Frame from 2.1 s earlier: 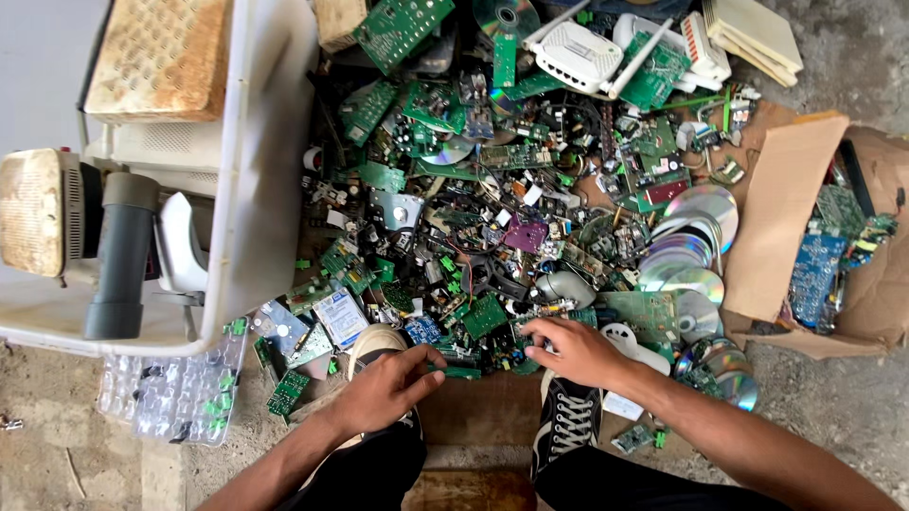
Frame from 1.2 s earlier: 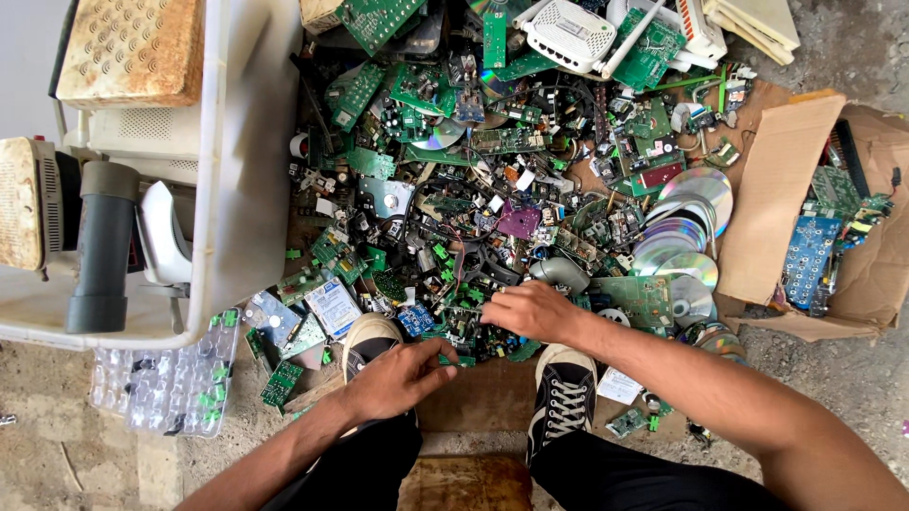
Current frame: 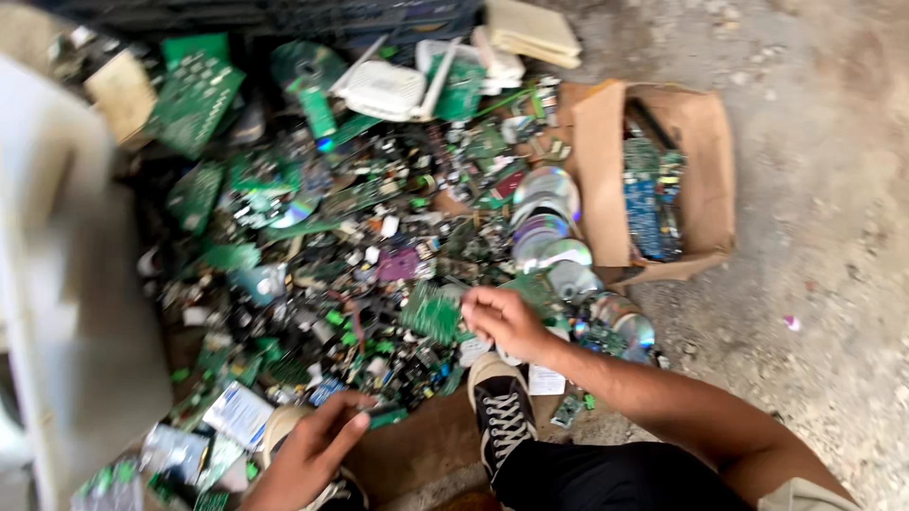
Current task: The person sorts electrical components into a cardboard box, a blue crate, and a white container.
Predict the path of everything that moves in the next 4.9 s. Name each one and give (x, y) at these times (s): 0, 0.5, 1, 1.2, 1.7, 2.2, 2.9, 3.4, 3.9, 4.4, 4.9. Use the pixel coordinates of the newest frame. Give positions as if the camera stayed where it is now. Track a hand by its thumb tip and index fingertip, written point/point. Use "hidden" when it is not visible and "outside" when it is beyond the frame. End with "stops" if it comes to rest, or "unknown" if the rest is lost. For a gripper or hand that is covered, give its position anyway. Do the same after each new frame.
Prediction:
small square green circuit board: (433, 312) (643, 157) stops
olive rectangular circuit board: hidden hidden hidden hidden (473, 181) (477, 178) (430, 337) (409, 398) (410, 401) (590, 190) (666, 170)
right hand: (469, 310)/(469, 321) (661, 176)/(655, 178) (622, 204)/(607, 215) (545, 250)/(542, 267) (468, 207)/(480, 187) (485, 187)/(490, 181) (457, 337)/(458, 344) (438, 375)/(439, 408) (437, 403)/(437, 401) (605, 209)/(598, 210) (677, 183)/(689, 177)

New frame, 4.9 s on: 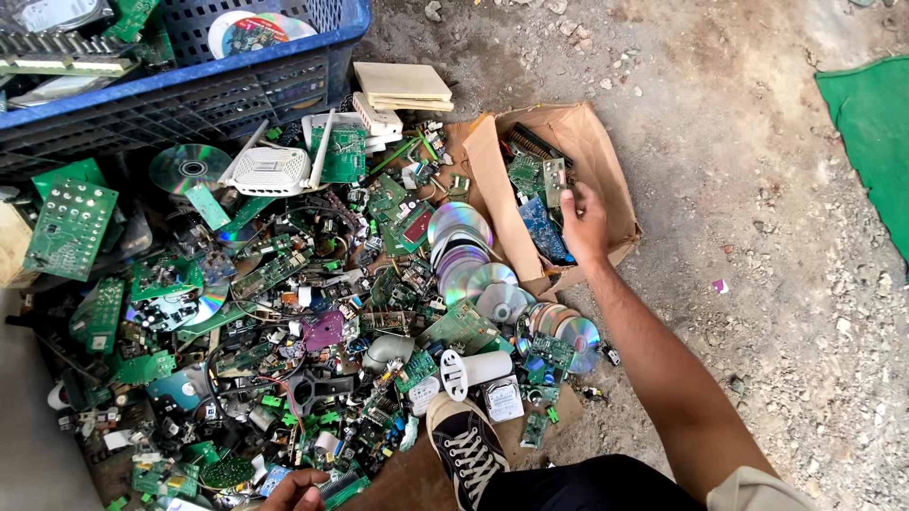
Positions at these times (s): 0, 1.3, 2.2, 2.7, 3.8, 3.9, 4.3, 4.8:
white CD-R discs with orange logo: (491, 282) hidden (487, 293) (412, 327) (342, 447) (342, 447) (341, 462) (368, 451)
left hand: (317, 485)/(328, 478) (313, 500)/(327, 489) (315, 499)/(331, 486) (321, 497)/(312, 447) (301, 473)/outside (301, 472)/outside (288, 473)/(303, 509) outside/(360, 487)
right hand: (565, 192)/(578, 183) (451, 293)/(449, 284) (481, 291)/(485, 273) (430, 309)/(418, 269) (379, 423)/(395, 446) (380, 424)/(392, 445) (381, 439)/(405, 457) (371, 397)/(389, 411)

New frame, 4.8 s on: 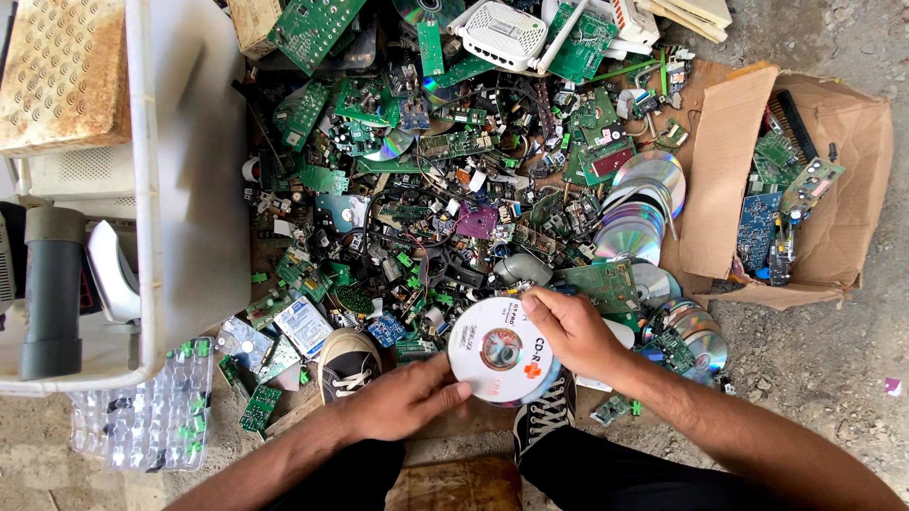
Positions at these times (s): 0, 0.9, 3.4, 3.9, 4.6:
white CD-R discs with orange logo: (501, 349) (485, 345) outside stops
left hand: (466, 391)/(478, 374) (470, 386)/(485, 409) unknown
right hand: (525, 304)/(530, 325) (435, 312)/(466, 317) outside (604, 206)/(584, 198) (609, 250)/(600, 249)

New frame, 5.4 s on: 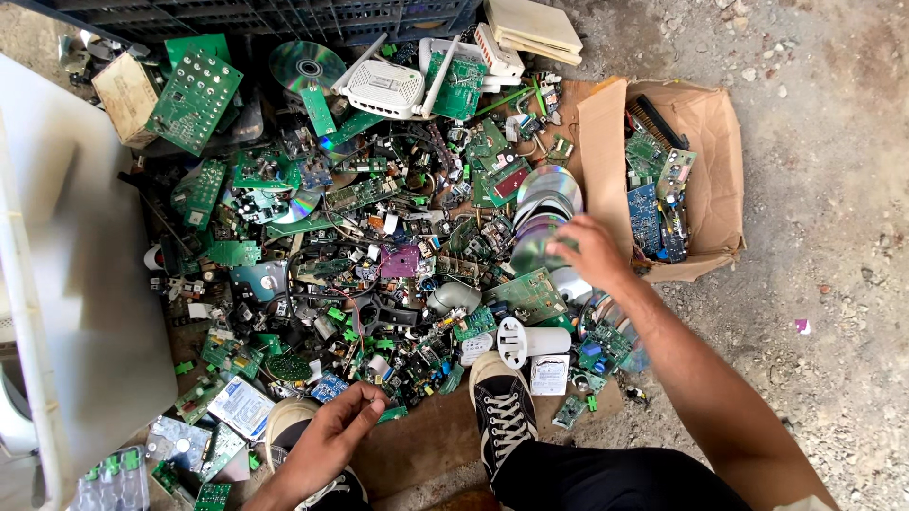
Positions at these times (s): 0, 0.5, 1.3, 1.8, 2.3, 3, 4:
white CD with handwriting: (541, 247) (439, 334) (404, 330) (422, 107) outside outside outside
left hand: (380, 403)/(392, 409) (395, 407)/(376, 338) (356, 374)/(373, 412) (367, 382)/(392, 387) (371, 347)/(392, 354) (382, 412)/(394, 414) (375, 421)/(386, 426)
right hand: (548, 251)/(551, 245) (462, 322)/(447, 303) (446, 338)/(448, 348) (462, 121)/(462, 146) outside (462, 171)/(446, 154) (407, 191)/(396, 189)

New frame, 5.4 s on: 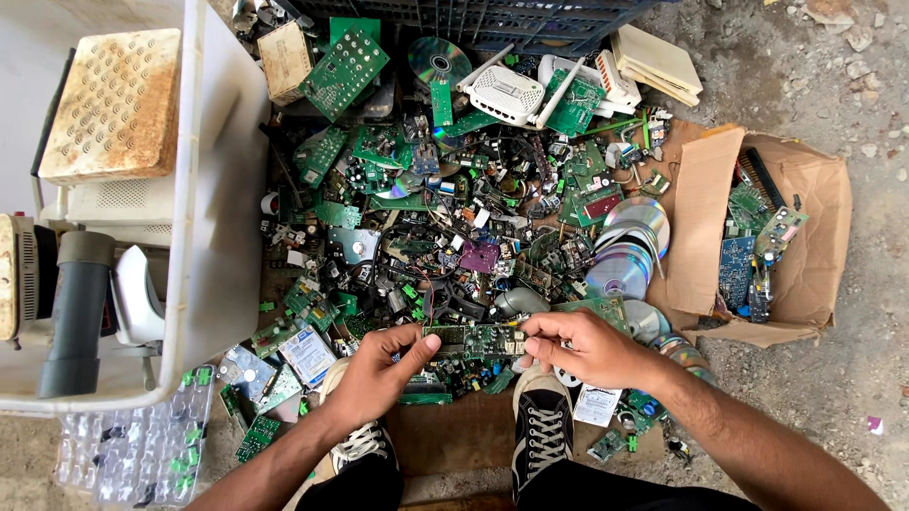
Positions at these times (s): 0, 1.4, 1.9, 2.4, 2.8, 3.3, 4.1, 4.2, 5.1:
long narrow green circuit board: (476, 341) (757, 163) (756, 183) hidden hidden hidden hidden hidden hidden
dark gray labelled CD: (636, 223) (636, 223) (636, 223) (636, 223) (636, 223) (630, 224) (616, 223) (547, 281) (468, 330)
left hand: (436, 339)/(408, 369) (408, 345)/(427, 346) unknown
right hand: (526, 346)/(529, 354) (749, 211)/(741, 216) (760, 211)/(738, 210) (681, 249)/(661, 255) (551, 292)/(547, 297) (636, 223)/(638, 197) (638, 219)/(638, 214) (578, 264)/(571, 261) (519, 336)/(517, 359)

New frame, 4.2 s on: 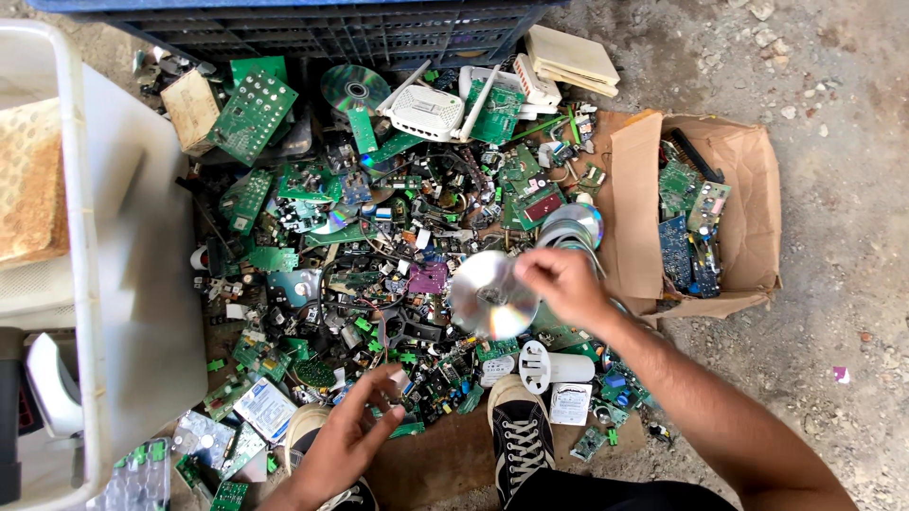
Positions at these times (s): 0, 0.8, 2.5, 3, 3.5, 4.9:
dark gray labelled CD: (494, 294) (419, 360) outside hidden hidden hidden
small green-brown soldered circuit board: (484, 288) (484, 288) (484, 288) (484, 288) (484, 288) (457, 312)
left hand: (401, 413)/(403, 372) (382, 393)/(377, 418) unknown
right hand: (520, 273)/(513, 272) (468, 358)/(471, 382) outside outside (537, 280)/(525, 270) (465, 325)/(464, 297)

